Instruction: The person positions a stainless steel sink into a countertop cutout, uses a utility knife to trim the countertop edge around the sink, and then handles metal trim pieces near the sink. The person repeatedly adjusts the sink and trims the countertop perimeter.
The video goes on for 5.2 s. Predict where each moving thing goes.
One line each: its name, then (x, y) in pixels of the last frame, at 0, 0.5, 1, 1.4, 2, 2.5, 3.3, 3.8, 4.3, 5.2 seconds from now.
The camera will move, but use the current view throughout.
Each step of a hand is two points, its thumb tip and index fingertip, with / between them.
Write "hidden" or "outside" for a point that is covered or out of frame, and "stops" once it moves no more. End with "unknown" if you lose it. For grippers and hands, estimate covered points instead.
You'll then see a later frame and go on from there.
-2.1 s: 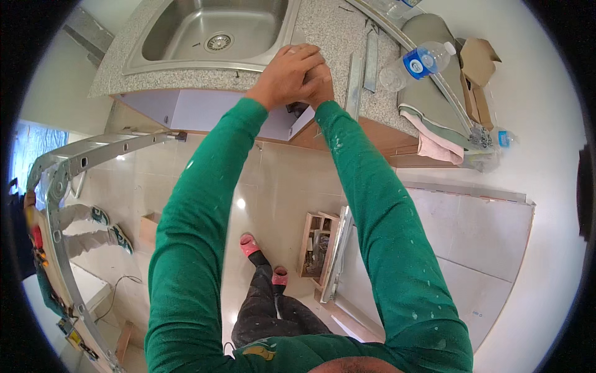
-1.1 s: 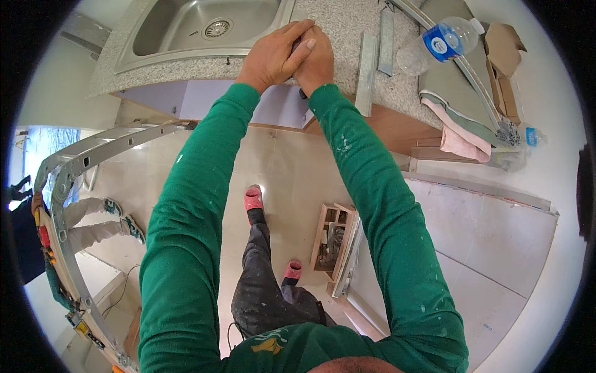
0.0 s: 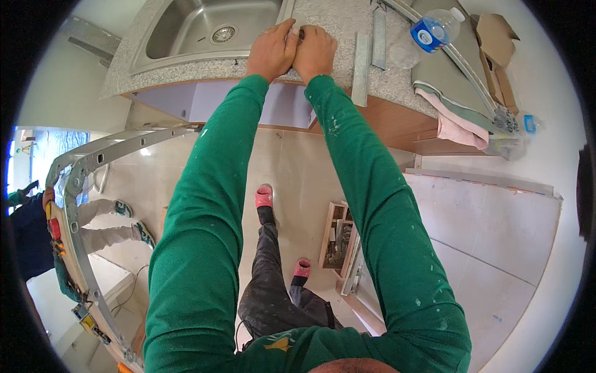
putty knife with black and yellow handle: (301, 35) (304, 31) (306, 37) (315, 39) (316, 32) stops
galvanized metal channel strip: (360, 68) (360, 68) (360, 68) (360, 68) (360, 68) (361, 63) (341, 85) (340, 96) (273, 108) (273, 105)
galvanized metal channel strip: (379, 38) (379, 38) (379, 38) (379, 38) (379, 38) (379, 39) (371, 40) (369, 42) (332, 78) (315, 82)
left hand: (299, 31)/(293, 21) (285, 30)/(285, 24) (280, 36)/(282, 27) (283, 45)/(287, 33) (275, 44)/(276, 37) (362, 88)/(355, 67) (339, 111)/(334, 92) (338, 122)/(326, 106) (275, 141)/(264, 125) (272, 126)/(266, 119)
right hand: (299, 37)/(303, 32) (301, 36)/(304, 31) (307, 42)/(312, 36) (311, 45)/(319, 39) (326, 52)/(331, 40) (372, 70)/(380, 68) (366, 69)/(383, 57) (371, 60)/(369, 63) (354, 105)/(356, 99) (328, 111)/(331, 116)

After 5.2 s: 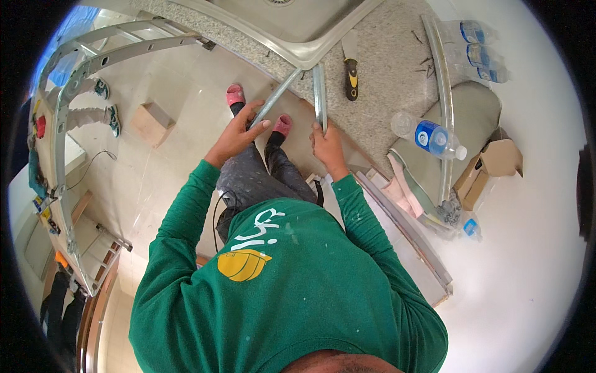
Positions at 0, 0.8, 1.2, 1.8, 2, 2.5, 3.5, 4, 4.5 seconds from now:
galvanized metal channel strip: (276, 97) (283, 93) (283, 93) (281, 93) (282, 93) (278, 94) (254, 74) stops
left hand: (264, 120)/(264, 106) (269, 119)/(262, 104) (266, 120)/(260, 104) (264, 119)/(259, 104) (265, 120)/(260, 104) (261, 119)/(257, 106) (228, 88)/(227, 82) (235, 87)/(223, 91) (232, 87)/(224, 91)
right hand: (314, 123)/(315, 125) (315, 122)/(314, 134) (317, 123)/(320, 135) (313, 124)/(315, 137) (309, 124)/(311, 129) (310, 125)/(312, 135) (311, 126)/(310, 133) stops

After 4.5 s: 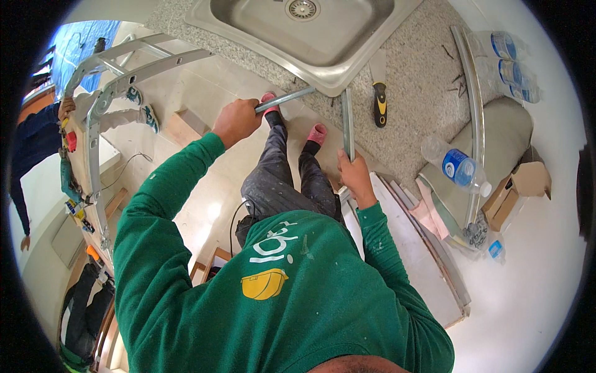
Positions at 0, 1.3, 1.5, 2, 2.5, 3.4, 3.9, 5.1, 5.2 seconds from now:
galvanized metal channel strip: (283, 99) (285, 102) (285, 102) (286, 101) (285, 102) (302, 114) (302, 114) stops
left hand: (262, 109)/(255, 111) (260, 115)/(254, 115) (259, 116)/(254, 115) (260, 114)/(255, 114) (266, 115)/(257, 119) (291, 133)/(278, 140) (276, 128)/(272, 125) (294, 128)/(281, 133) (293, 132)/(282, 136)
right hand: (339, 150)/(339, 155) (341, 155)/(344, 165) (343, 155)/(346, 167) (340, 150)/(342, 151) (340, 150)/(341, 155) (347, 153)/(346, 155) (343, 152)/(344, 161) (351, 150)/(355, 150) (345, 151)/(346, 156)

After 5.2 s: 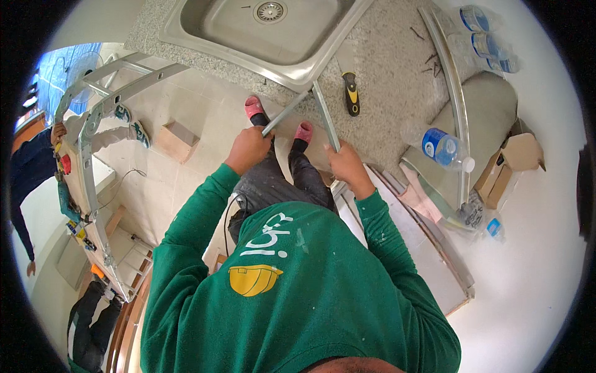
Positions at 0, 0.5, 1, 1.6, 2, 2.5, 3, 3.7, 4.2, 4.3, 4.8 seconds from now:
galvanized metal channel strip: (284, 113) (280, 116) (284, 113) (272, 114) (272, 111) (271, 109) (268, 110) (267, 115) (341, 93) (337, 93) (342, 86)
galvanized metal channel strip: (326, 116) (328, 115) (334, 128) (327, 130) (324, 129) (310, 134) (304, 127) (300, 121) (390, 92) (387, 91) (380, 89)
left hand: (273, 132)/(263, 137) (269, 134)/(260, 140) (275, 131)/(266, 137) (271, 135)/(259, 148) (269, 127)/(257, 136) (262, 123)/(250, 132) (261, 123)/(247, 132) (263, 134)/(246, 143) (323, 126)/(313, 111) (324, 127)/(313, 107) (331, 122)/(321, 96)
right hand: (324, 144)/(327, 149) (327, 144)/(330, 149) (326, 151)/(325, 158) (323, 153)/(322, 152) (319, 152)/(306, 152) (300, 147)/(288, 149) (291, 138)/(277, 146) (290, 142)/(281, 152) (376, 120)/(394, 109) (373, 119)/(391, 107) (365, 115)/(379, 103)

